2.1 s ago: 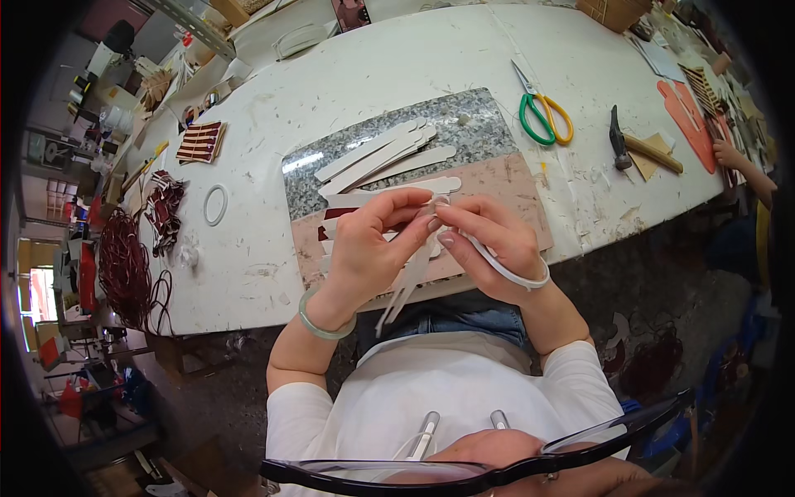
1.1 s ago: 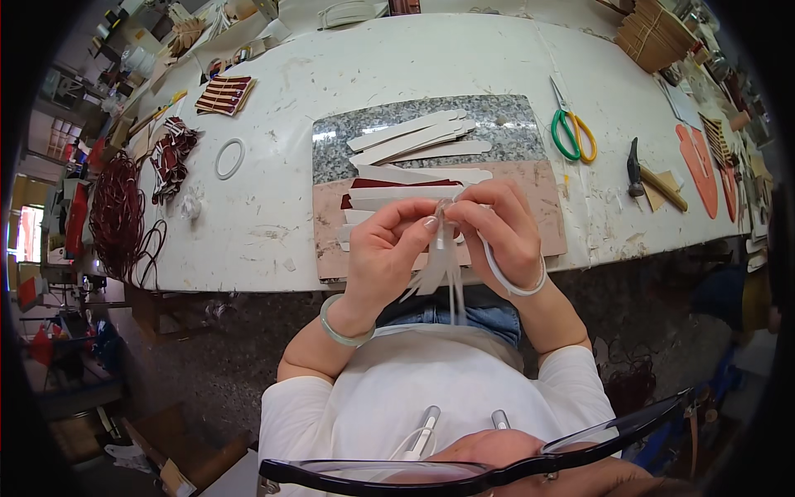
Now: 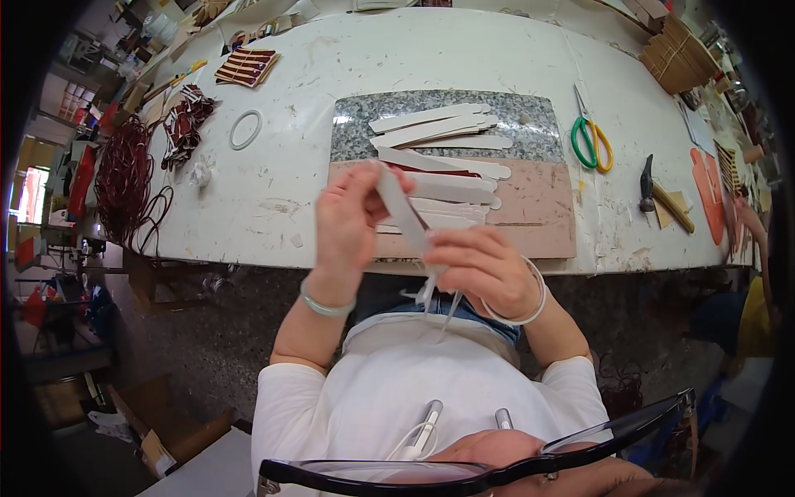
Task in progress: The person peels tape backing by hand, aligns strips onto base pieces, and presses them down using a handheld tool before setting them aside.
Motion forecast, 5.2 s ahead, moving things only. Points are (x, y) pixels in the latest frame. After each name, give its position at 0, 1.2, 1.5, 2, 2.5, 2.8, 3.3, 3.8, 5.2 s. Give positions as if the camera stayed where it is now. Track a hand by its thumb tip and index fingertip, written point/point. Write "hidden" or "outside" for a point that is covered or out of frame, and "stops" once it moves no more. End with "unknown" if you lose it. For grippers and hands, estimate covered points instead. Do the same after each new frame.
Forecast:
white tape roll: (515, 296) (547, 258) (527, 274) (541, 284) (524, 229) (523, 217) (636, 181) hidden (617, 171)
bunch of tape backing ribbons: (437, 298) (458, 248) (457, 265) (316, 307) hidden hidden hidden hidden hidden
white and red leather strip: (404, 214) (412, 185) stops
left hand: (366, 167)/(386, 168) (488, 252)/(494, 249) (444, 260)/(446, 261) (320, 300)/(328, 310) (337, 281)/(338, 265) (471, 252)/(480, 228) (363, 198)/(361, 184) (203, 179)/(202, 169) (249, 147)/(264, 145)
right hand: (454, 284)/(447, 277) (500, 256)/(496, 234) (473, 265)/(470, 258) (478, 287)/(480, 261) (483, 216)/(466, 150) (517, 190)/(459, 139) (607, 160)/(603, 163) (604, 160)/(614, 178) (651, 193)/(659, 192)

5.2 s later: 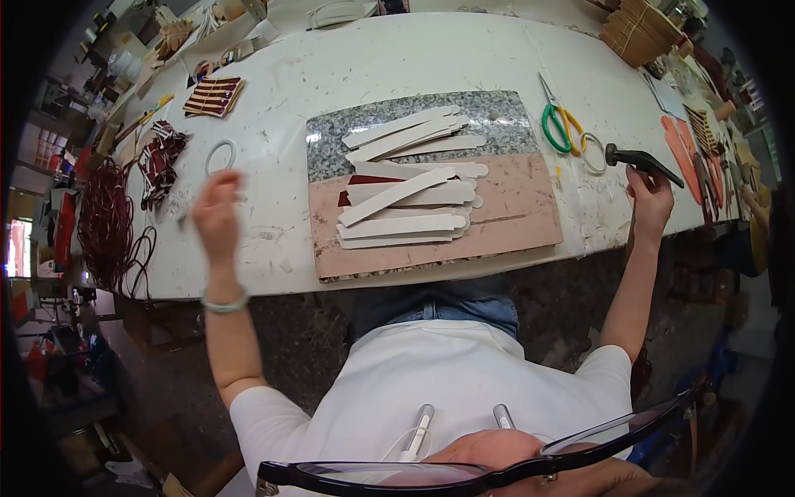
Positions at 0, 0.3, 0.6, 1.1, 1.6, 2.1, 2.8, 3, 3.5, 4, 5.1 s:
hammer with wooden handle: (643, 164) (565, 210) (539, 219) (545, 210) (539, 204) (500, 196) (487, 200) (487, 209) (482, 204) (459, 207) (396, 206)
pile of white and red strips: (407, 205) (424, 205) (408, 181) (411, 157) (400, 156) stops
white and red leather strip: hidden hidden hidden hidden (428, 142) (406, 239) (414, 242) (419, 242) (419, 241) (414, 237) (386, 244)
left hand: (226, 180)/(240, 176) (419, 193)/(418, 174) (417, 215)/(431, 196) (421, 145)/(409, 130) (419, 144)/(423, 132) (430, 241)/(441, 227) (437, 251)/(442, 238) (438, 240)/(438, 232) (432, 241)/(433, 235) (424, 240)/(424, 234) (379, 252)/(374, 249)
right hand: (628, 167)/(636, 166) (553, 225)/(565, 172) (521, 241)/(525, 201) (518, 228)/(526, 194) (508, 204)/(513, 190) (456, 205)/(469, 205) (454, 210)/(466, 209) (458, 219)/(470, 219) (454, 217)/(467, 217) (433, 213)/(449, 216) (380, 214)/(394, 212)

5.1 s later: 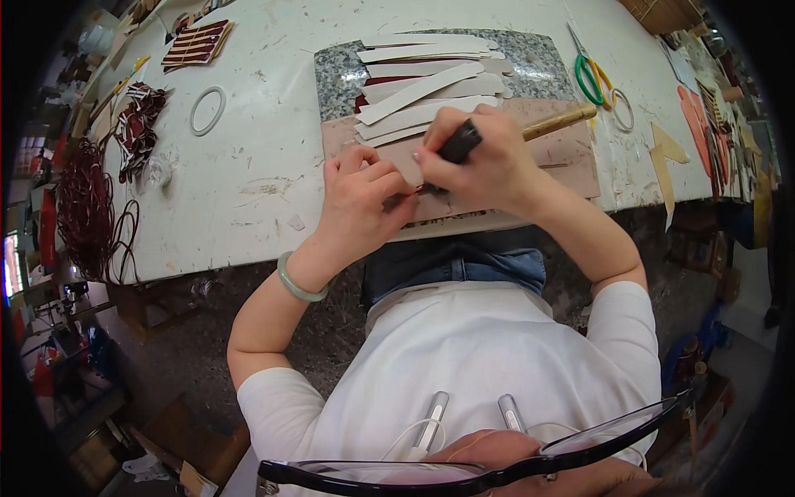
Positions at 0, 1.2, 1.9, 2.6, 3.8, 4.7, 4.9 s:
hammer with wooden handle: (472, 139) (409, 156) (481, 139) (596, 147) (549, 141) (553, 149) (558, 159)
white and red leather strip: (419, 91) (419, 91) (419, 91) (419, 91) (448, 183) (458, 190) (459, 191)
white and red leather strip: (425, 190) (401, 194) (269, 141) stops
left hand: (409, 200)/(404, 197) (365, 218)/(362, 220) (343, 309)/(344, 289) (251, 165)/(248, 149) (467, 182)/(477, 168) (475, 189)/(477, 179) (476, 188)/(474, 183)
right hand: (420, 154)/(438, 151) (356, 183)/(378, 177) (413, 153)/(438, 148) (581, 125)/(587, 133) (503, 144)/(520, 143) (507, 157)/(524, 157) (506, 164)/(525, 164)

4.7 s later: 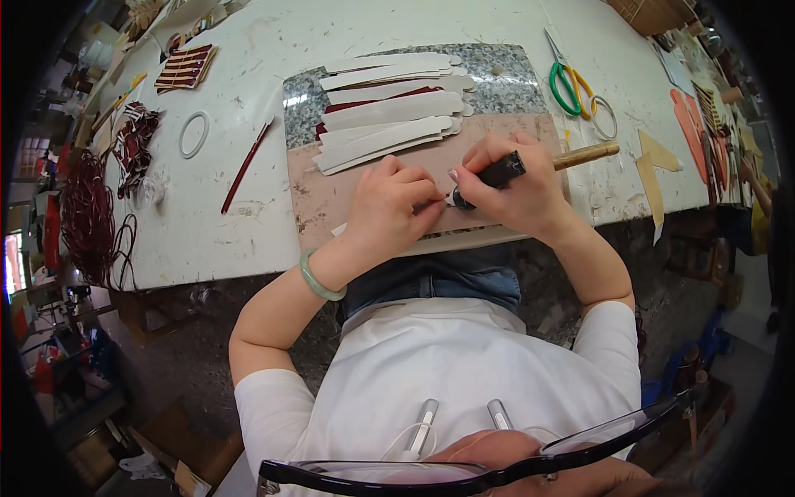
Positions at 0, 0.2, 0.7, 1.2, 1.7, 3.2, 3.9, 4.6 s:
hammer with wooden handle: (509, 168) (513, 178) (504, 169) (472, 162) (430, 159) (336, 190) (387, 157) (535, 157)
white and red leather strip: (416, 211) (416, 213) (419, 203) (410, 202) (390, 206) (359, 218) (376, 208) (241, 169)
left hand: (436, 210)/(437, 200) (436, 208)/(433, 204) (421, 211)/(424, 202) (397, 212)/(398, 207) (371, 217)/(371, 212) (330, 230)/(323, 226) (348, 221)/(340, 210) (337, 142)/(330, 125)
right hand: (461, 178)/(477, 177) (457, 186)/(475, 185) (447, 177)/(465, 179) (417, 172)/(436, 171) (386, 178)/(405, 172) (305, 210)/(317, 206) (329, 187)/(346, 183) (509, 138)/(520, 146)

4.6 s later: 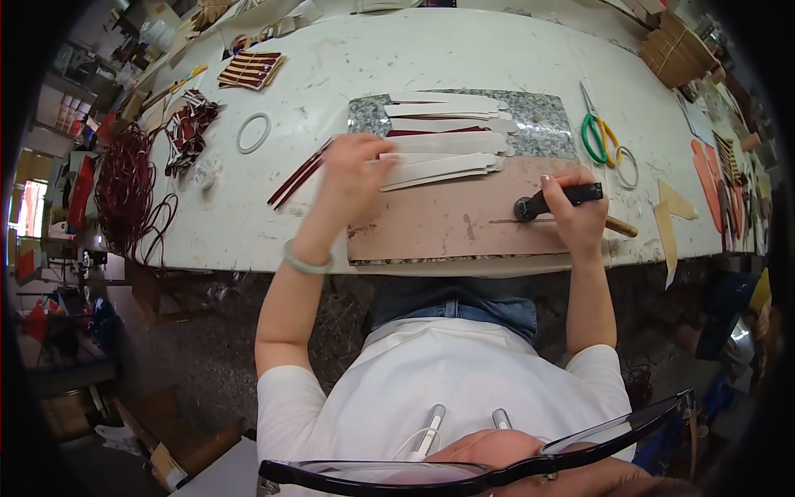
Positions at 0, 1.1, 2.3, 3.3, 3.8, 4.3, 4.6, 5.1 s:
hammer with wooden handle: (565, 199) (535, 193) (545, 214) (528, 194) (500, 196) (502, 194) (496, 189) (462, 193)
left hand: (395, 164)/(391, 148) (470, 229)/(480, 214) (476, 233)/(476, 227) (453, 230)/(455, 226) (446, 235)/(451, 222) (440, 231)/(440, 226) (429, 233)/(431, 227) (420, 242)/(419, 231)
right hand: (544, 179)/(553, 188) (493, 193)/(508, 195) (501, 215)/(516, 216) (486, 196)/(504, 200) (460, 201)/(476, 202) (457, 199)/(477, 202) (451, 194)/(471, 198) (421, 204)/(439, 203)

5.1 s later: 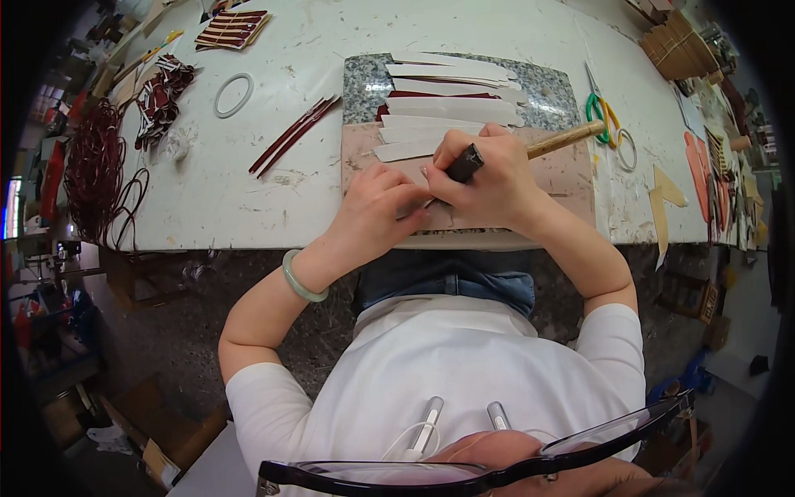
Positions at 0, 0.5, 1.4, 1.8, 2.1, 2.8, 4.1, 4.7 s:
hammer with wooden handle: (473, 162) (470, 156) (434, 167) (446, 162) (445, 163) (428, 165) (571, 155) (587, 176)
white and red leather strip: (434, 201) (425, 198) (408, 210) (402, 207) (400, 207) (393, 210) (297, 128) (297, 128)
left hand: (418, 213)/(418, 201) (408, 212)/(409, 205) (393, 220)/(395, 208) (384, 219)/(388, 207) (386, 221)/(388, 209) (376, 221)/(377, 212) (329, 188)/(326, 185) (476, 151)/(474, 136)
right hand: (427, 171)/(447, 171) (423, 170)/(443, 170) (391, 182)/(410, 179) (399, 177)/(419, 173) (397, 179)/(420, 177) (378, 182)/(398, 179) (551, 133)/(561, 141) (573, 153)/(576, 163)

